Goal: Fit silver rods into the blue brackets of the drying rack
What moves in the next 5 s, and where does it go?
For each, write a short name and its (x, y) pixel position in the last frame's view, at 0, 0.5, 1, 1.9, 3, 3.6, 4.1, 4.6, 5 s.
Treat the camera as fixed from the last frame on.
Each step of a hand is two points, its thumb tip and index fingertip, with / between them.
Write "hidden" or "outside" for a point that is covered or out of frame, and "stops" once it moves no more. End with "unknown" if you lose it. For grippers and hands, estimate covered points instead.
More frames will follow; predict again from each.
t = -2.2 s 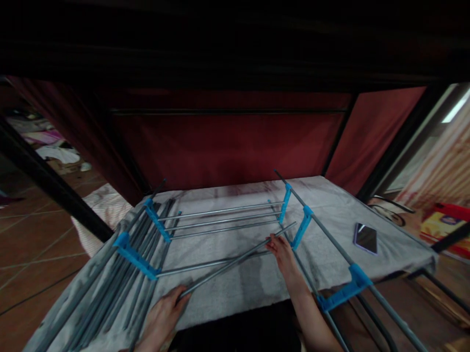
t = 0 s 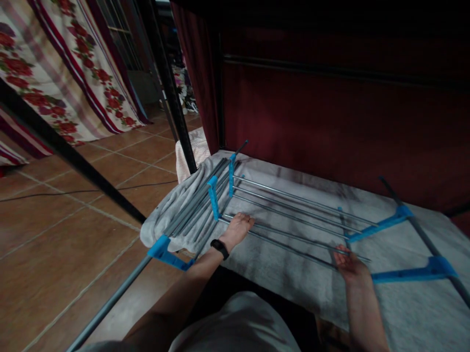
silver metal rod: (288, 235) (289, 231) (290, 229) (292, 227) (288, 225) stops
left hand: (248, 225)/(253, 225) (249, 220)/(253, 220) (249, 214)/(253, 215) (239, 211)/(242, 206) (237, 202)/(239, 202) (238, 202)/(239, 203) (242, 206)/(238, 205) stops

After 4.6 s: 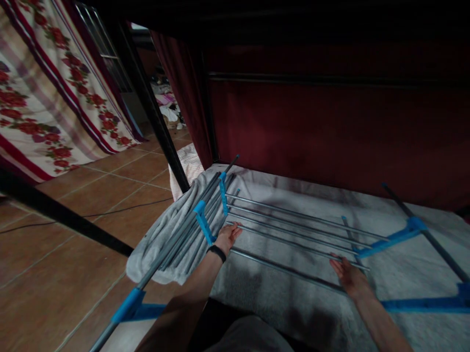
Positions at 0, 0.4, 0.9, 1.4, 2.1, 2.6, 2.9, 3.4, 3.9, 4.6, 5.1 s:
silver metal rod: (291, 243) (291, 243) (290, 242) (284, 241) (283, 237) (280, 228) (276, 222) (264, 217) (261, 214) (257, 209) (254, 198)
left hand: (238, 224)/(235, 225) (237, 223)/(236, 223) (241, 225)/(238, 224) (244, 226)/(239, 225) (247, 219)/(244, 218) (257, 211)/(253, 210) (260, 209)/(257, 207) (260, 209)/(256, 206) (255, 203)/(251, 198) (266, 210)/(261, 204) (274, 216)/(271, 212)
right hand: (341, 261)/(343, 259) (341, 260)/(343, 260) (341, 260)/(343, 259) (335, 258)/(336, 256) (344, 263)/(343, 259) (343, 264)/(342, 258) (334, 262)/(333, 255) (319, 257)/(322, 253) (318, 257)/(318, 252) (297, 255)/(298, 250) (283, 251)/(282, 248)

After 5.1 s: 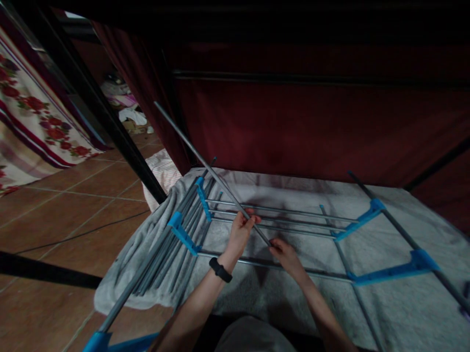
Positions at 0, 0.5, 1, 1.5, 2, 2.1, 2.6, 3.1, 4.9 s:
silver metal rod: (235, 200) (242, 191) (257, 177) (304, 207) (296, 235) (293, 234) (275, 239) (276, 243) (278, 244)
left hand: (256, 217)/(253, 213) (256, 224)/(255, 218) (256, 231)/(257, 224) (258, 243)/(253, 245) (249, 248)/(248, 247) (246, 247)/(247, 245) (225, 239)/(231, 237) (227, 241)/(232, 242) (239, 241)/(242, 239)
right hand: (270, 249)/(268, 246) (253, 260)/(254, 258) (256, 259)/(254, 257) (290, 239)/(287, 236) (317, 233)/(314, 228) (320, 233)/(318, 229) (334, 243)/(334, 245) (335, 249)/(335, 250) (331, 252)/(331, 249)

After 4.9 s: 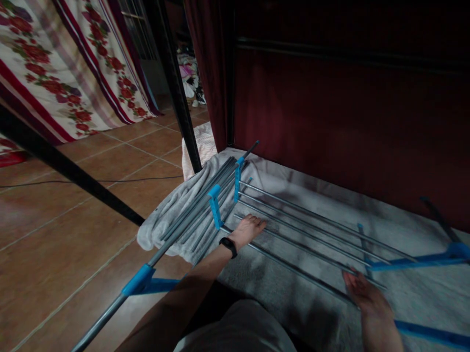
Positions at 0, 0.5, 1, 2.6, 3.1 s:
silver metal rod: (300, 246) (298, 245) (291, 238) (286, 235) (296, 240)

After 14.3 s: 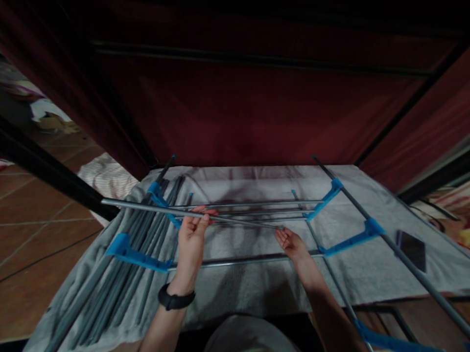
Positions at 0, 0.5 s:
silver metal rod: (210, 217) (198, 209)
left hand: (209, 216)/(204, 209) (208, 210)/(201, 199)

